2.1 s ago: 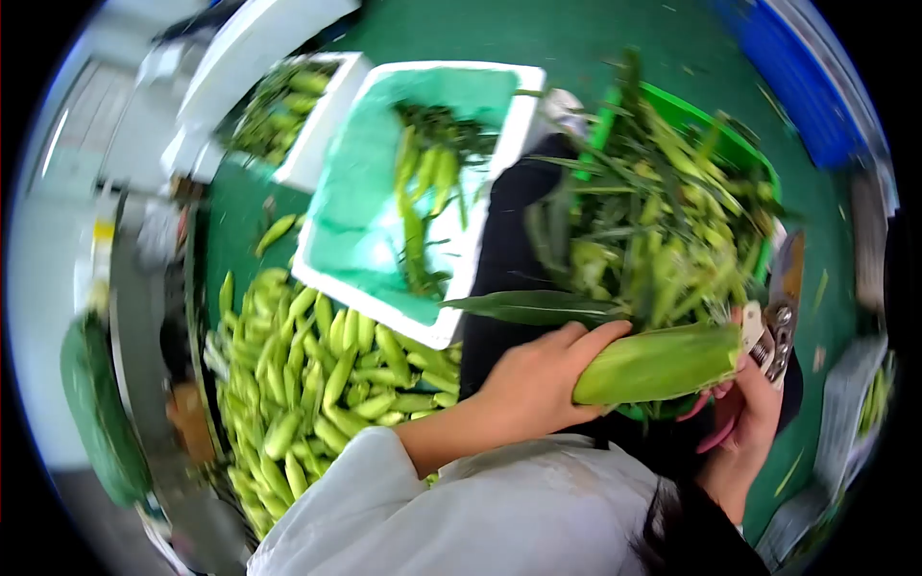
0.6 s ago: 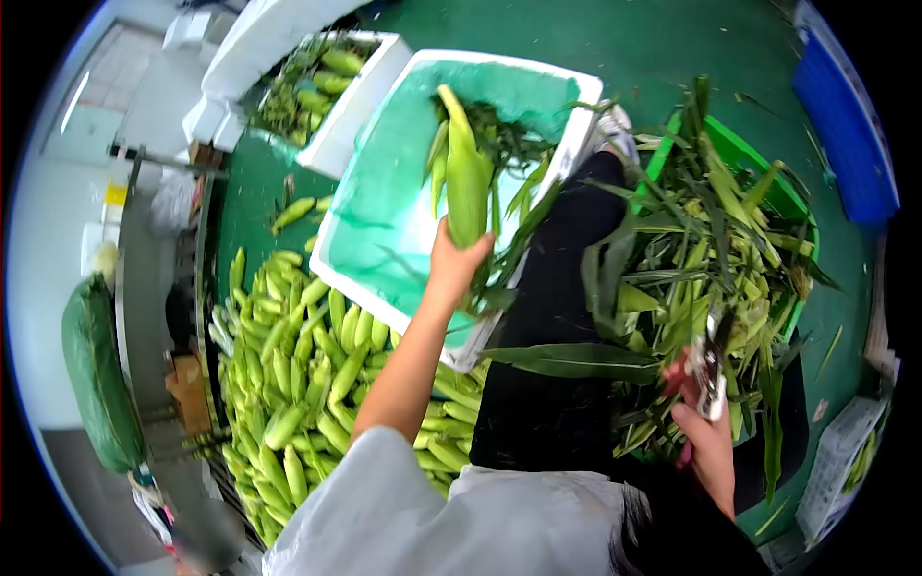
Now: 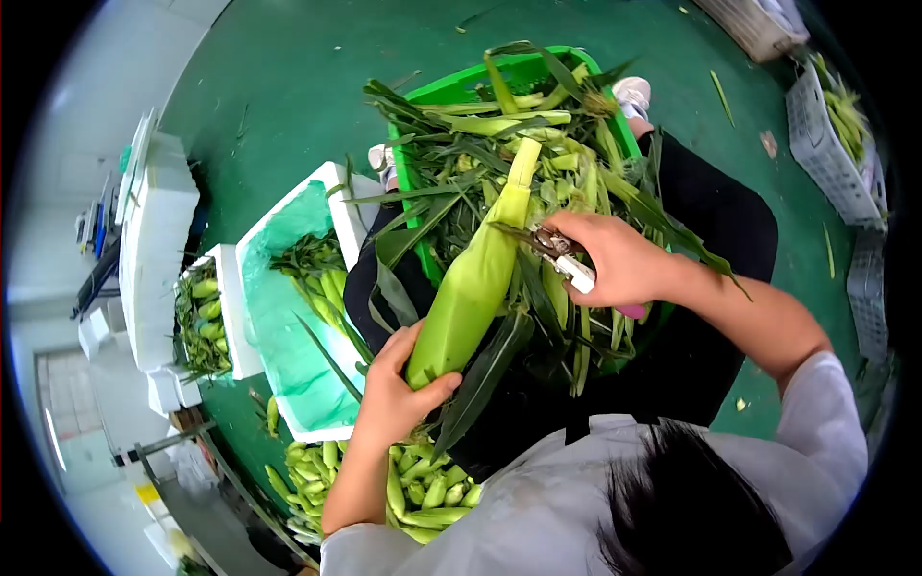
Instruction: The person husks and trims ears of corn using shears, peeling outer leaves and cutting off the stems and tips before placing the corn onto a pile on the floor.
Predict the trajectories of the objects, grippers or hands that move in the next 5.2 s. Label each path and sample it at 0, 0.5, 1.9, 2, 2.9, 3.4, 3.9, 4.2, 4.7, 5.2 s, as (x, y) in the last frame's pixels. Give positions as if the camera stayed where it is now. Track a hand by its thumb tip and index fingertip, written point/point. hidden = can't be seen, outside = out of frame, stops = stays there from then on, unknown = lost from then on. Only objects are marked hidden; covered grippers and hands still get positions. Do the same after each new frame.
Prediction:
pink-handled pruning shears: (562, 259) (600, 202) (599, 281) (597, 287) (636, 350) (597, 332) (602, 300) (618, 276) (607, 277) (591, 258)
green ear of corn: (468, 295) (511, 287) (506, 330) (504, 330) (502, 339) (515, 350) (521, 334) (541, 317) (514, 344) (481, 354)
left hand: (459, 382)/(435, 324) (494, 376)/(452, 296) (516, 367)/(495, 297) (498, 365)/(500, 306) (491, 392)/(510, 312) (481, 372)/(531, 329) (527, 376)/(539, 316) (529, 345)/(525, 280) (546, 384)/(550, 309) (512, 415)/(484, 351)
right hand: (573, 287)/(552, 238) (573, 234)/(559, 212) (599, 326)/(578, 285) (604, 332)/(586, 306) (647, 417)/(595, 356) (601, 396)/(578, 349) (591, 357)/(584, 328) (592, 326)/(585, 304) (578, 337)/(557, 314) (569, 290)/(539, 254)

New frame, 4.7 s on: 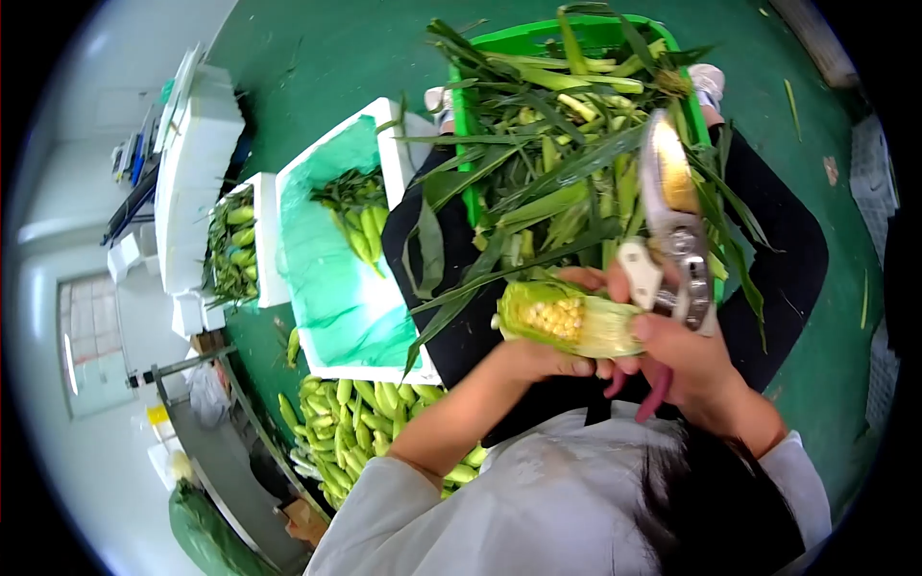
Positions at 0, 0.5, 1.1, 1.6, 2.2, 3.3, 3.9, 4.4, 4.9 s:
pink-handled pruning shears: (674, 266) (667, 243) (631, 138) (792, 193) (551, 300) (656, 329) (611, 350) (645, 193) (647, 295)
green ear of corn: (372, 230) (372, 230) (372, 230) (385, 207) (333, 291) (460, 188) (504, 268) (476, 333) (559, 310)
left hand: (583, 365)/(599, 285) (539, 390)/(523, 316) (323, 494)/(328, 487) (398, 210)/(396, 219) (313, 314)/(361, 251) (451, 181)/(458, 150) (462, 226)/(519, 221) (427, 303)/(517, 274) (560, 312)/(540, 263)
right hand: (633, 325)/(614, 294) (636, 273)/(608, 225) (622, 166)/(616, 123) (775, 193)/(762, 167) (538, 362)/(537, 275) (632, 378)/(629, 310) (600, 374)/(588, 323) (659, 192)/(631, 191) (604, 350)/(604, 306)

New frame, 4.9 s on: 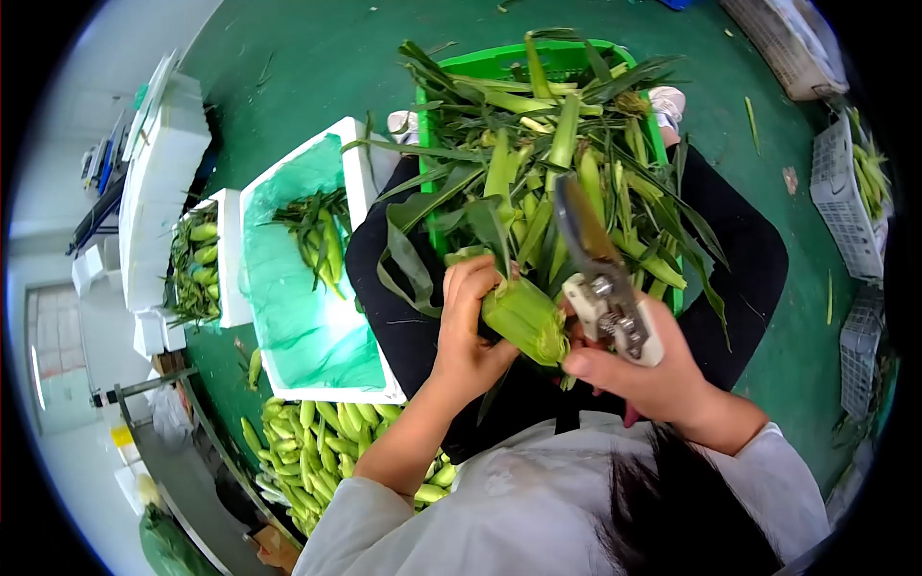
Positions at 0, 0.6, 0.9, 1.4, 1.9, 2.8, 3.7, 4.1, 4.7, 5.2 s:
pink-handled pruning shears: (608, 300) (649, 284) (734, 291) (806, 291) (715, 257) (373, 445) (521, 326) (576, 274) (534, 266) (637, 283)
green ear of corn: (523, 320) (556, 313) (645, 306) (714, 286) (631, 281) (296, 367) hidden hidden hidden hidden
green ear of corn: hidden hidden hidden hidden hidden hidden (337, 239) (316, 253) (441, 253) (506, 291)
left hand: (523, 324)/(504, 276) (559, 348)/(590, 290) (587, 292)/(631, 265) (588, 222)/(559, 206) (591, 266)/(601, 278) (299, 385)/(329, 357) (350, 253)/(343, 260) (330, 278)/(338, 280) (456, 299)/(417, 239) (526, 336)/(518, 255)
right hand: (570, 353)/(567, 312) (619, 330)/(595, 297) (706, 328)/(683, 293) (779, 311)/(768, 268) (697, 275)/(675, 245) (390, 443)/(351, 415) (571, 256)/(559, 260) (556, 266)/(534, 275) (519, 328)/(528, 226) (608, 349)/(596, 296)

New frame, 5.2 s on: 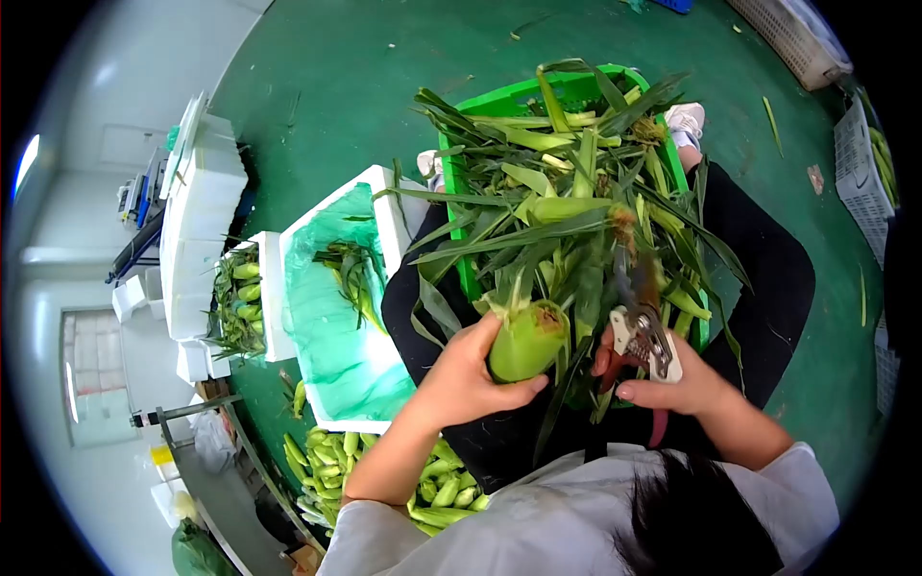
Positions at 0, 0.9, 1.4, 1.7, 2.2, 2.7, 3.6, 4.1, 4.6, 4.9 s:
pink-handled pruning shears: (644, 334) (764, 207) (754, 216) (748, 221) (616, 399) (615, 249) (622, 330) (629, 345) (616, 305) (652, 339)
green ear of corn: (359, 291) (359, 291) (365, 284) (349, 286) (415, 354) (497, 432) (531, 344) (509, 354) (541, 360) (486, 299)
left hand: (540, 386)/(532, 313) (364, 339)/(361, 338) (383, 290)/(368, 302) (349, 284)/(361, 283) (408, 336)/(439, 315) (470, 441)/(515, 424) (517, 384)/(512, 319) (516, 369)/(506, 311) (545, 367)/(533, 310) (479, 285)/(494, 265)
right hand: (614, 398)/(606, 347) (804, 177)/(773, 177) (757, 188)/(738, 193) (749, 197)/(730, 195) (579, 436)/(577, 358) (616, 264)/(618, 232) (613, 373)/(600, 306) (626, 370)/(601, 369) (597, 339)/(601, 329) (643, 342)/(627, 346)

